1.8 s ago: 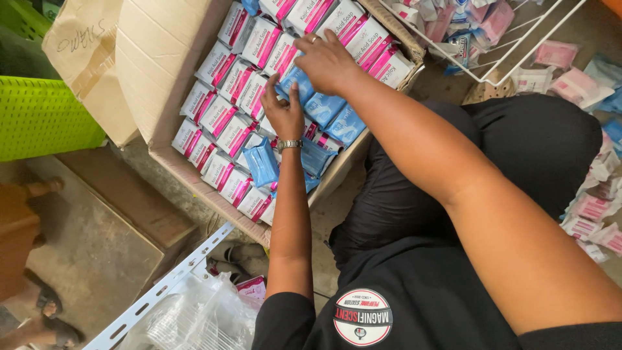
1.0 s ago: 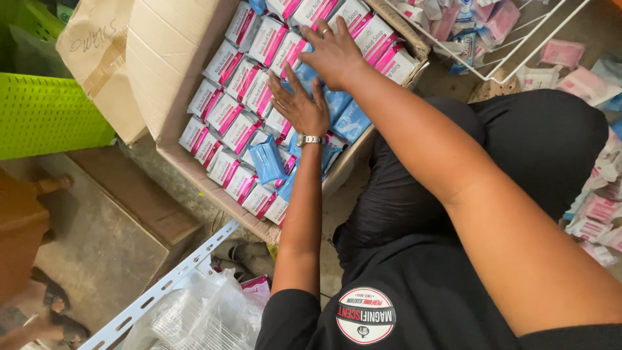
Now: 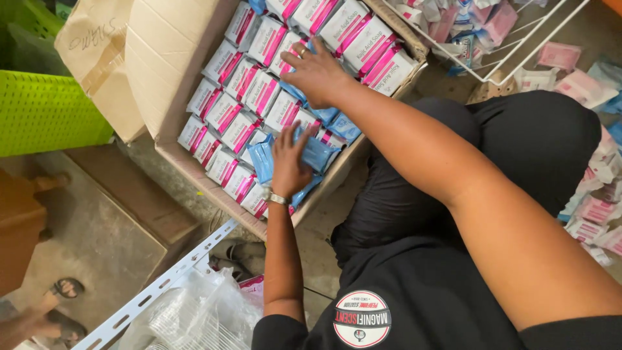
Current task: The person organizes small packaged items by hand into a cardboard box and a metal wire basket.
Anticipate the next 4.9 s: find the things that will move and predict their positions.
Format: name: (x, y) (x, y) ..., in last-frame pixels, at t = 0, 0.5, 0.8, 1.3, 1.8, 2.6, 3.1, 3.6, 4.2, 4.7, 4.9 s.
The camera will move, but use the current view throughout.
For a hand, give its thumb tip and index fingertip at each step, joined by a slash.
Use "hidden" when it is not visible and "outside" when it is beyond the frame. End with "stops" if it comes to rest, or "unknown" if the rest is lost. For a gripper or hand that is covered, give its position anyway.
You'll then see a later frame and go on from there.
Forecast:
blue soap pack: (316, 154) (243, 138) (250, 123) (243, 83) (260, 69) (262, 62) stops
blue soap pack: (261, 158) (261, 158) (261, 158) (261, 158) (261, 158) (261, 158) (236, 145) (256, 110) (234, 42) (250, 51) (248, 48)
left hand: (304, 162)/(306, 126) (261, 152)/(234, 129) (262, 142)/(237, 113) (251, 90)/(246, 82) (259, 72)/(255, 60) (263, 128)/(233, 108) (249, 151)/(237, 136) (241, 115)/(269, 111) (235, 58)/(225, 43) (242, 64)/(239, 52) (248, 64)/(228, 46)
right hand: (317, 92)/(285, 77) (290, 93)/(272, 70) (258, 113)/(250, 83) (276, 96)/(274, 86) (307, 90)/(301, 93) (307, 91)/(291, 81) (301, 97)/(288, 84) (264, 106)/(263, 93) (312, 111)/(281, 87) stops

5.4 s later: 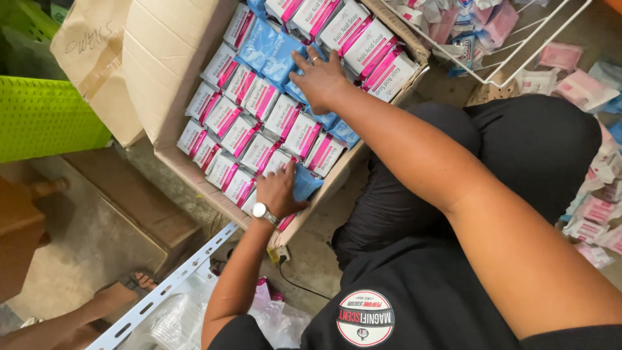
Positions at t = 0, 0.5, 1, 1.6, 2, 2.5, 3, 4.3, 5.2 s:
blue soap pack: (304, 183) (255, 136) (260, 95) (216, 46) (215, 47) (194, 32) (194, 32) hidden hidden
light pink soap pack: hidden hidden hidden hidden hidden (557, 108) (557, 108) (557, 108) (579, 117)
left hand: (308, 203)/(291, 162) (257, 158)/(242, 130) (251, 105)/(239, 88) (212, 53)/(211, 53) (216, 55)/(195, 61) (223, 58)/(197, 60) (301, 23)/outside (581, 171)/(571, 166) (581, 149)/(573, 149)
right hand: (324, 102)/(291, 74) (267, 101)/(268, 78) (271, 84)/(264, 57) (298, 124)/(274, 108) (292, 121)/(272, 111) (281, 97)/(264, 81) (347, 82)/(341, 68) (568, 213)/(577, 223) (587, 125)/outside

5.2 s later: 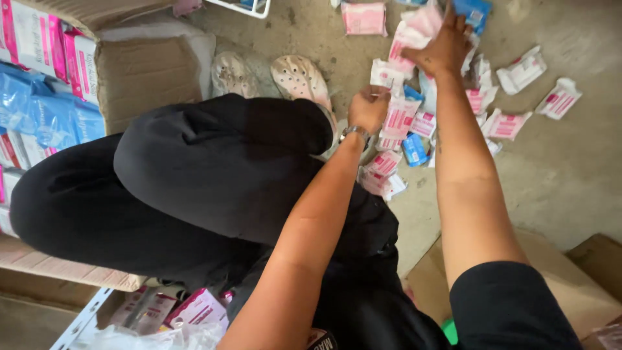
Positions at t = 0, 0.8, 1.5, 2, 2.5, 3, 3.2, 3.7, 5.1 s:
white and magenta kojic acid soap pack: hidden hidden (416, 94) (385, 86) (324, 70) (137, 21) outside outside outside
light pink soap pack: (421, 27) (429, 32) (446, 95) (428, 77) (429, 61) (227, 74) outside outside outside
light pink soap pack: (404, 52) (404, 52) (409, 74) (413, 94) (409, 96) (293, 97) (133, 222) outside outside
left hand: (388, 94)/(386, 92) (389, 98)/(387, 98) (398, 75)/(398, 74) (431, 107)/(406, 71) (414, 75)/(417, 70) (161, 153)/(186, 98) outside outside outside
right hand: (402, 54)/(448, 7) (403, 60)/(449, 23) (460, 87)/(445, 75) (452, 79)/(427, 60) (443, 58)/(440, 32) (229, 24)/outside outside outside outside

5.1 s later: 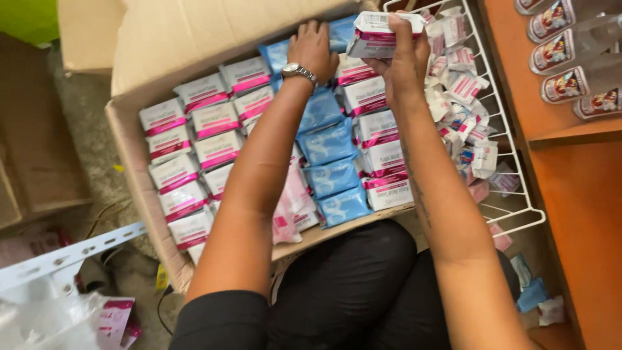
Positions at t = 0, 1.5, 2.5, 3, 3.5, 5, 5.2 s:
blue soap pack: (277, 55) (239, 94) (261, 69) stops
blue soap pack: (339, 34) (298, 65) stops
white and magenta kojic acid soap pack: (385, 35) (333, 56) (359, 39) stops
light pink soap pack: (297, 190) (297, 190) (290, 219) (273, 215) (255, 132) (269, 94) (269, 94)
light pink soap pack: (284, 222) (284, 222) (284, 222) (284, 222) (284, 222) (268, 147) (276, 130)
left hand: (338, 53)/(327, 28) (237, 116)/(214, 90) (297, 206)/(289, 191) (251, 186)/(265, 176) (266, 143)/(240, 120) (277, 170)/(261, 138) (285, 147)/(268, 115)
right hand: (398, 18)/(396, 11) (340, 87)/(313, 64) (314, 212)/(299, 187) (297, 216)/(292, 194) (305, 184)/(291, 161) (299, 165)/(294, 139) (299, 168)/(291, 142)

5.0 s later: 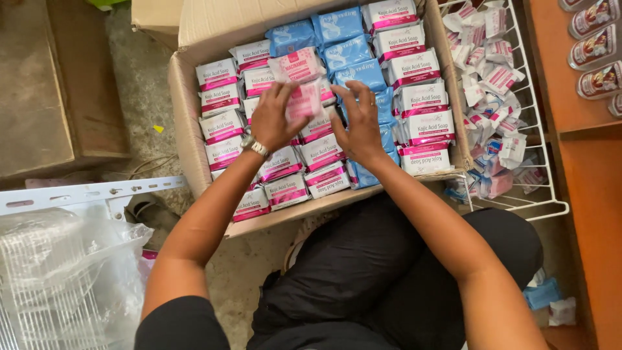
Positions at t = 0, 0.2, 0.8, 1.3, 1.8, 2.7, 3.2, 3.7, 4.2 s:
light pink soap pack: (303, 100) (309, 89) (318, 78) (322, 83) stops
small white, pink and blue packets: hidden hidden hidden hidden hidden (496, 147) (514, 149) (522, 155) hidden
left hand: (310, 122)/(299, 90) (317, 105)/(305, 72) (326, 95)/(310, 58) (467, 106)/(481, 88) (526, 165)/(527, 144) (509, 148)/(500, 144) (426, 179)/(424, 148) (356, 204)/(347, 184) (351, 211)/(347, 192)
right hand: (334, 115)/(334, 88) (332, 120)/(330, 92) (338, 141)/(329, 107) (464, 135)/(490, 90) (505, 138)/(505, 141) (468, 143)/(507, 143) (511, 126)/(537, 132) (536, 146)/(520, 149) (615, 190)/(604, 181)

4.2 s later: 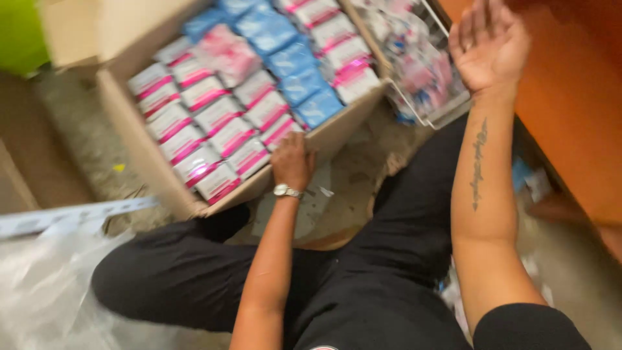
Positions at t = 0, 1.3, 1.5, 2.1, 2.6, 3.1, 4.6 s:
light pink soap pack: hidden (455, 266) (446, 257) (461, 256) (449, 256) (456, 258) (443, 255)
light pink soap pack: (452, 317) (452, 317) (464, 323) (419, 278) (412, 278) (428, 276) (416, 274)
left hand: (311, 152)/(299, 136) (487, 269)/(477, 260) (480, 262)/(470, 260) (487, 274)/(485, 268) (471, 268)/(464, 275) (486, 264)/(476, 271) (466, 267)/(462, 270)
right hand: (508, 18)/(498, 15) (454, 282)/(468, 273) (472, 302)/(492, 311) (456, 292)/(461, 292) (437, 291)/(450, 292) (498, 270)/(494, 267) (412, 315)/(414, 309)

